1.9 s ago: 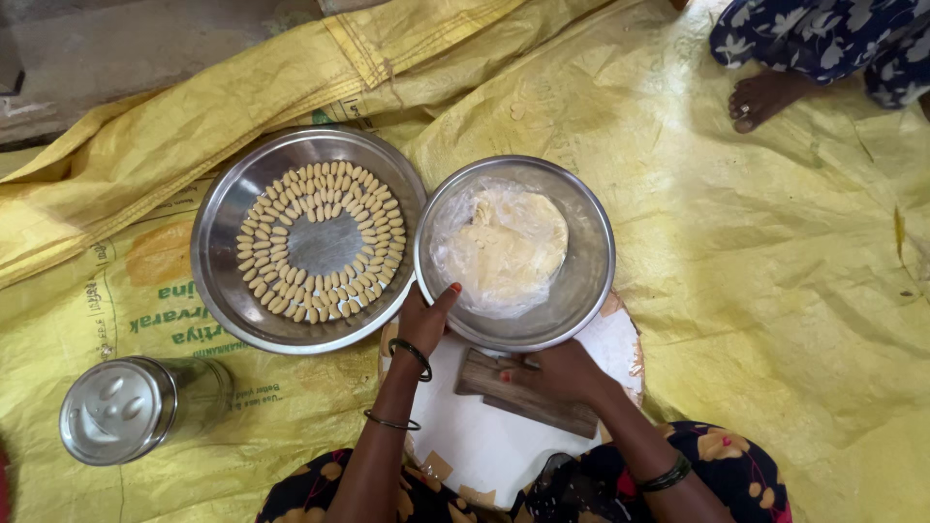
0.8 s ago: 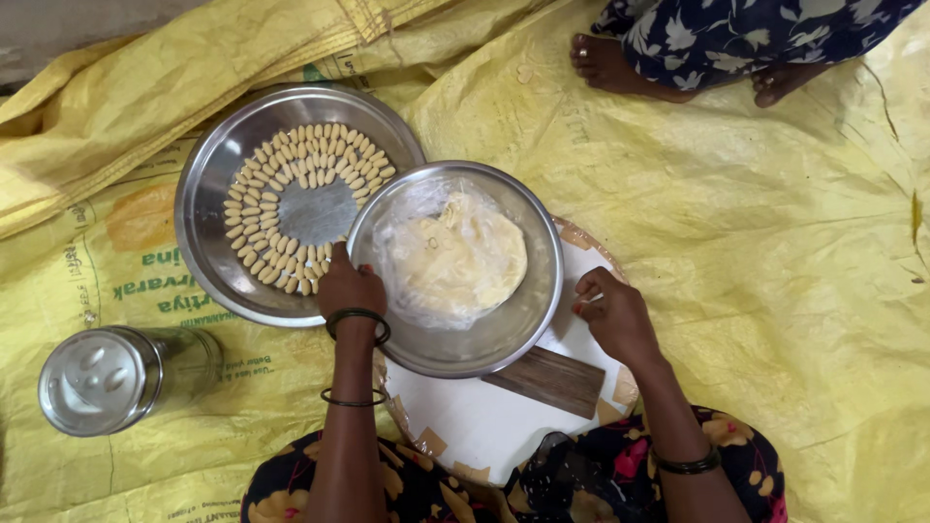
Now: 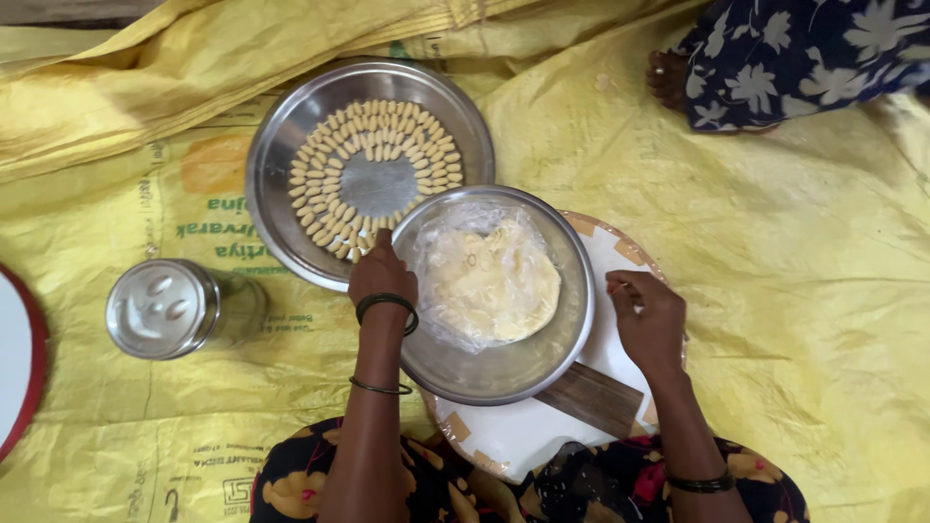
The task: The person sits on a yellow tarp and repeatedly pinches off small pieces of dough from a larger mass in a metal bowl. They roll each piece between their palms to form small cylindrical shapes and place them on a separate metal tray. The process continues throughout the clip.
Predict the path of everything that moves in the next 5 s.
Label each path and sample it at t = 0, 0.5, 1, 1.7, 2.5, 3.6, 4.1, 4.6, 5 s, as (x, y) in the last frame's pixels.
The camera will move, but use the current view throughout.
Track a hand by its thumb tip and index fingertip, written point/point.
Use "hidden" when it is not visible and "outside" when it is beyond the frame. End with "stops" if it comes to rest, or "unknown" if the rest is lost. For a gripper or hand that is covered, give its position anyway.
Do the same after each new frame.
small dough piece: hidden hidden hidden hidden (491, 265) (505, 254) (507, 261) (521, 261) (547, 259)
left hand: (400, 266)/(389, 244) (446, 259)/(450, 244) (448, 257)/(456, 235) (480, 265)/(477, 254) (490, 279)/(481, 260) (500, 250)/(499, 269) (501, 260)/(505, 263) (504, 259)/(507, 269) (501, 269)/(504, 263)
right hand: (613, 288)/(609, 276) (487, 284)/(483, 268) (485, 281)/(476, 266) (487, 267)/(488, 263) (499, 267)/(485, 254) (500, 260)/(500, 246) (494, 270)/(492, 242) (513, 263)/(513, 260) (545, 265)/(546, 256)

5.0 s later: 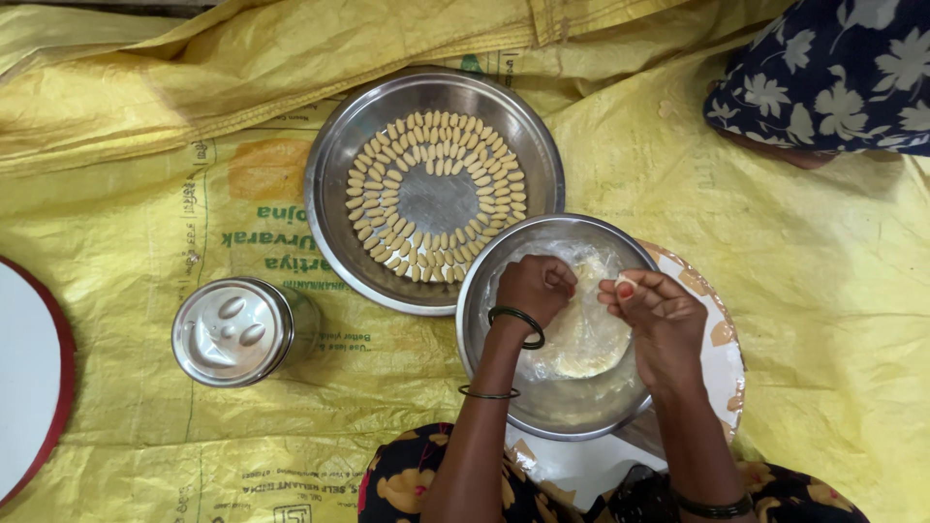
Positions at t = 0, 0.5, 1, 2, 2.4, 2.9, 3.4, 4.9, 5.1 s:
small dough piece: (625, 283) (602, 301) (603, 297) (584, 294) (594, 308) (590, 304) hidden hidden hidden
left hand: (571, 290)/(573, 284) (559, 289)/(561, 288) (568, 282)/(566, 276) (560, 277)/(563, 267) (561, 276)/(562, 267) (562, 242)/(579, 252) (476, 252)/(558, 219) (432, 259)/(509, 210) (421, 264)/(505, 207)
right hand: (624, 289)/(624, 280) (607, 303)/(591, 287) (599, 302)/(595, 300) (599, 305)/(583, 292) (589, 309)/(581, 302) (584, 302)/(577, 290) (527, 353)/(527, 300) (511, 360)/(497, 311) (505, 347)/(494, 301)

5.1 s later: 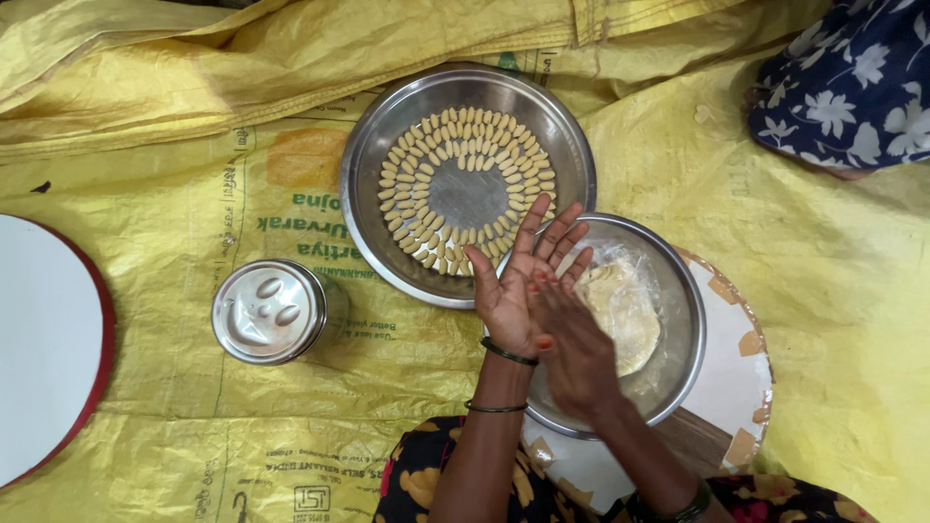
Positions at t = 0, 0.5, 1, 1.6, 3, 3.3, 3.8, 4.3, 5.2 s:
small dough piece: hidden hidden (532, 302) hidden hidden hidden (565, 316) (720, 338) hidden
left hand: (462, 252)/(547, 199) (462, 249)/(547, 199) (459, 251)/(543, 197) (468, 245)/(554, 196) (480, 241)/(563, 199) (484, 239)/(567, 201) (503, 238)/(582, 206) (627, 280)/(626, 254) (597, 310)/(598, 278)
right hand: (542, 338)/(532, 292) (537, 352)/(526, 308) (541, 343)/(530, 302) (547, 340)/(534, 303) (559, 345)/(542, 306) (552, 350)/(539, 308) (567, 327)/(564, 302) (717, 346)/(716, 332) (716, 329)/(713, 310)

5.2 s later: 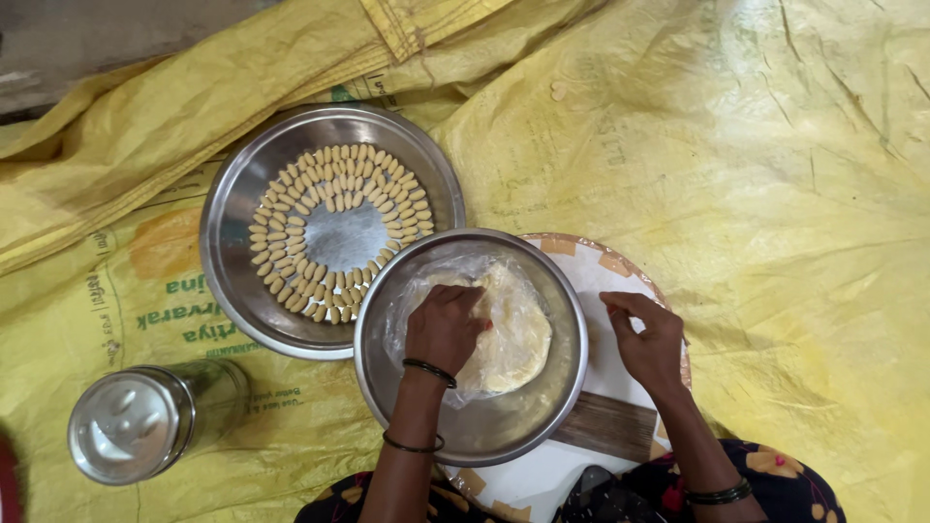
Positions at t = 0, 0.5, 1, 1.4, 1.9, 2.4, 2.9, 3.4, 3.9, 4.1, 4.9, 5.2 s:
small dough piece: hidden hidden hidden hidden hidden hidden (501, 328) (519, 324) (526, 335) (520, 333) hidden hidden
left hand: (487, 324)/(481, 291) (465, 317)/(473, 297) (475, 323)/(478, 319) (482, 317)/(465, 311) (491, 328)/(488, 300) (488, 337)/(487, 298) (505, 338)/(498, 301) (501, 327)/(500, 317) (489, 337)/(487, 310) (480, 335)/(485, 313) (491, 346)/(493, 313) (502, 345)/(497, 315)
right hand: (614, 308)/(606, 291) (513, 379)/(506, 369) (524, 366)/(521, 358) (529, 339)/(521, 320) (506, 338)/(499, 317) (497, 340)/(501, 324) (510, 331)/(501, 318) (519, 322)/(518, 321) (529, 340)/(521, 324) (522, 337)/(514, 323) (500, 346)/(502, 332) (514, 341)/(503, 332)

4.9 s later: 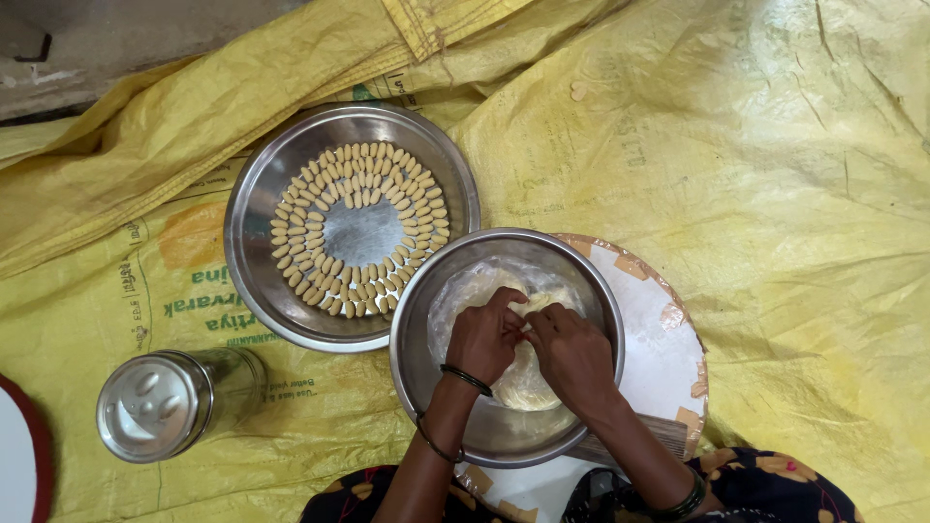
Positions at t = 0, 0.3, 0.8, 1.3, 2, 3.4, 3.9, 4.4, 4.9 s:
small dough piece: hidden hidden (532, 314) (560, 335) (563, 332) (560, 323) (562, 316) (555, 330) (563, 338)
left hand: (519, 335)/(523, 302) (530, 335)/(527, 304) (524, 326)/(522, 298) (523, 311)/(525, 287) (526, 305)/(532, 289) (529, 307)/(536, 292) (537, 307)/(543, 317) (546, 325)/(550, 336) (546, 337)/(550, 342)
right hand: (527, 335)/(531, 321) (542, 331)/(532, 321) (550, 324)/(538, 314) (555, 335)/(542, 325) (562, 336)/(555, 322) (574, 326)/(562, 320) (566, 335)/(560, 314) (547, 345)/(544, 320) (554, 341)/(554, 334)

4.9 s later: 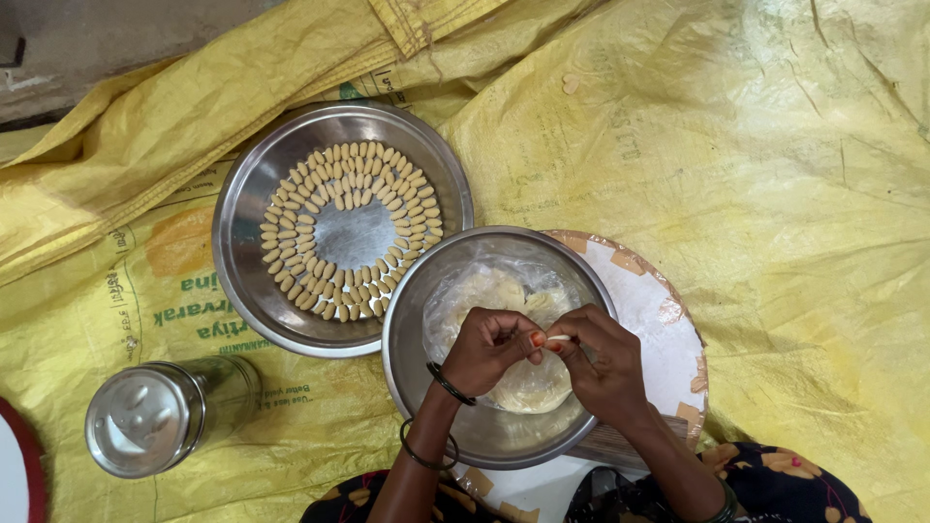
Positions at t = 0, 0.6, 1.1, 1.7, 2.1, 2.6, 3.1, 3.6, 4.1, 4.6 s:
small dough piece: (558, 338) (567, 322) (558, 317) (552, 320) (558, 339) (566, 328) (567, 340) (572, 320) hidden hidden
left hand: (540, 338)/(545, 343) (510, 312)/(509, 307) (506, 307)/(513, 291) (508, 308)/(516, 291) (507, 308)/(515, 291) (506, 309)/(516, 291) (504, 310)/(513, 291) (505, 309)/(513, 291) (494, 302)/(489, 266) (476, 301)/(456, 262)
right hand: (549, 342)/(549, 335) (568, 325)/(560, 316) (572, 329)/(555, 309) (568, 334)/(555, 318) (560, 348)/(548, 330) (568, 323)/(550, 322) (566, 339)/(560, 338) (575, 325)/(556, 315) (641, 287)/(629, 288) (637, 295)/(625, 279)

